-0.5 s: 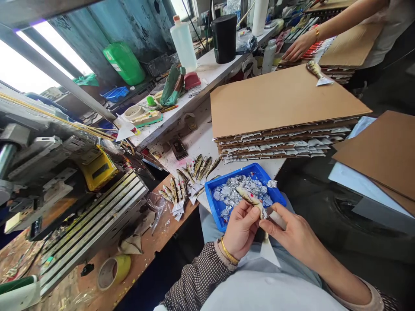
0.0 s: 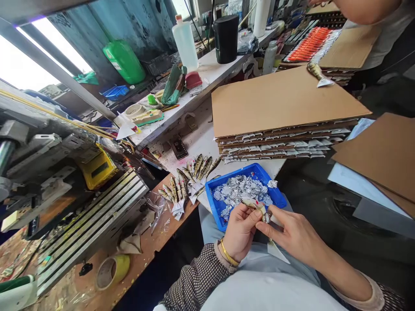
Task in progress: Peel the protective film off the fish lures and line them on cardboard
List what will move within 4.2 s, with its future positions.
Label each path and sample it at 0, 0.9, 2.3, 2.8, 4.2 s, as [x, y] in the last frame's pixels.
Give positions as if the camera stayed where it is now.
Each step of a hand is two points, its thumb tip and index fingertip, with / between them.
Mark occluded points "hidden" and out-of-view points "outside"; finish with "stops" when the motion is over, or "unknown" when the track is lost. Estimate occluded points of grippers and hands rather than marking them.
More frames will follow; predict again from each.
striped fish lure with white tail: [259, 210] [258, 208] [253, 213] [250, 206] [254, 172]
small flat metal tweezers: [276, 222] [276, 221] hidden hidden [280, 180]
left hand: [263, 211]/[263, 206] [262, 211]/[261, 206] [259, 215]/[254, 210] [254, 207]/[249, 207] [254, 170]/[253, 170]
right hand: [257, 222]/[276, 228] [257, 222]/[280, 227] [273, 227]/[264, 229] [271, 222]/[263, 228] [274, 178]/[271, 178]

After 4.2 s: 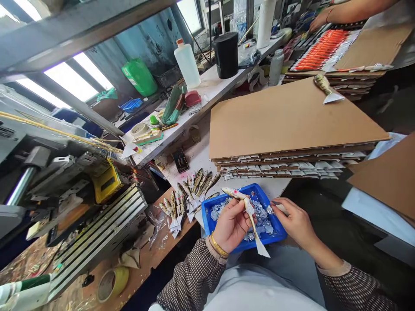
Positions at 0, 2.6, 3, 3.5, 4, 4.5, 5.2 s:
striped fish lure with white tail: [247, 203] [312, 90] stops
striped fish lure with white tail: hidden hidden [186, 176] [224, 241] [241, 245] [246, 247] [247, 241]
small flat metal tweezers: [281, 208] hidden [309, 248] [266, 248] [268, 255] [269, 255] [268, 264]
left hand: [247, 202]/[247, 199] [216, 184]/[214, 181] [199, 179]/[192, 182] [227, 252]/[229, 240] [242, 256]/[250, 238] [244, 254]/[254, 247] [248, 254]/[253, 249]

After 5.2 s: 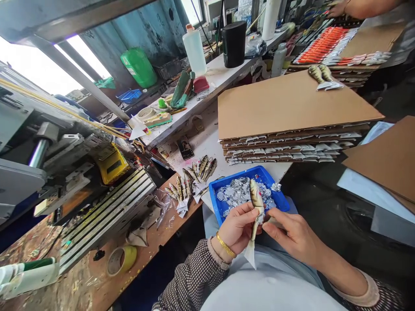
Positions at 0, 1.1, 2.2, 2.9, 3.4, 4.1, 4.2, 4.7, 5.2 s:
striped fish lure with white tail: [257, 206] [253, 205] [256, 211] [254, 195] [263, 189] [270, 103] [280, 91] [308, 72] [307, 77]
small flat metal tweezers: [276, 223] [272, 223] [272, 224] [272, 203] [289, 195] hidden hidden hidden hidden
left hand: [260, 212]/[262, 211] [257, 209]/[256, 203] [259, 214]/[253, 211] [258, 195]/[255, 194] [258, 181]/[252, 183] [276, 101]/[272, 108] [285, 89]/[285, 93] [316, 60]/[307, 64] unknown
right hand: [263, 224]/[270, 230] [259, 223]/[271, 232] [254, 226]/[272, 229] [264, 203]/[263, 202] [276, 190]/[279, 196] [279, 179]/[273, 182] [280, 179]/[273, 179] unknown

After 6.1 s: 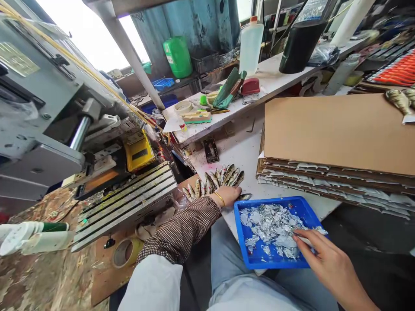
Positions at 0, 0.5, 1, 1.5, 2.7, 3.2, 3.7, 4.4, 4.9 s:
striped fish lure with white tail: hidden [225, 172] [279, 239] [297, 249] [295, 245] [290, 241] [295, 249] [294, 248] [289, 240]
small flat metal tweezers: [303, 239] [318, 248] [322, 258] [329, 270] hidden [315, 271] [315, 274] [314, 281] [314, 268]
left hand: [237, 200]/[238, 199] [231, 174]/[228, 174] [285, 241]/[285, 238] [308, 260]/[311, 259] [309, 254]/[297, 257] [302, 251]/[296, 243] [304, 261]/[298, 249] [304, 259]/[298, 251] [294, 245]/[288, 238]
right hand: [296, 239]/[293, 237] [305, 246]/[302, 239] [313, 256]/[302, 253] [315, 265]/[306, 268] [301, 272]/[307, 279] [295, 266]/[310, 278] [288, 267]/[313, 281] [291, 274]/[313, 286] [297, 267]/[312, 274]

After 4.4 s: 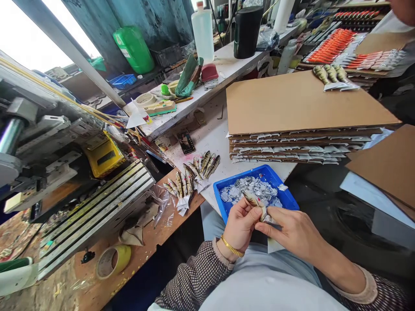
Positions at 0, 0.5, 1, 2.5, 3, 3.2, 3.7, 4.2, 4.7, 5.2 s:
striped fish lure with white tail: [259, 205] [255, 201] [253, 199] [281, 101] [310, 72] [307, 76] [315, 76] stops
striped fish lure with white tail: hidden hidden hidden hidden hidden hidden hidden hidden [209, 161] [244, 197]
small flat metal tweezers: [275, 225] [273, 215] hidden hidden hidden hidden [313, 193] [293, 208] [294, 207] [272, 201]
left hand: [263, 209]/[260, 206] [256, 201]/[254, 199] [257, 199]/[253, 197] [293, 96]/[287, 104] [323, 59]/[312, 64] [315, 67]/[306, 67] [291, 66]/[289, 64] [216, 172]/[212, 168] [215, 165]/[212, 167] [246, 196]/[251, 195]
right hand: [258, 225]/[276, 229] [261, 218]/[274, 220] [269, 215]/[264, 218] [287, 181]/[280, 185] [293, 179]/[284, 181] unknown

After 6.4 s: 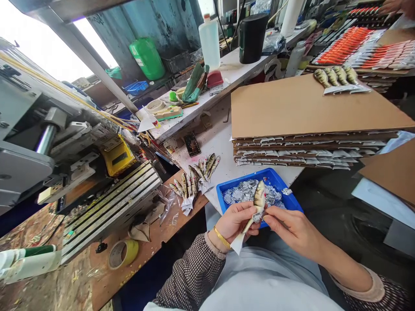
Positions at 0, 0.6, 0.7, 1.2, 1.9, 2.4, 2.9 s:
striped fish lure with white tail: [258, 206] [257, 203] [257, 203] [257, 206] [260, 212] [258, 209] [254, 198]
small flat metal tweezers: [278, 219] [273, 223] [273, 224] [275, 221] [275, 225] [274, 227] [269, 211]
left hand: [259, 211]/[265, 211] [261, 208]/[261, 211] [260, 208]/[260, 209] [259, 211]/[259, 205] [262, 218]/[261, 211] [260, 213]/[259, 208] [259, 199]/[255, 197]
right hand: [266, 218]/[269, 227] [260, 221]/[269, 226] [260, 220]/[269, 226] [257, 221]/[273, 228] [256, 227]/[278, 234] [258, 228]/[276, 234] [264, 208]/[262, 213]

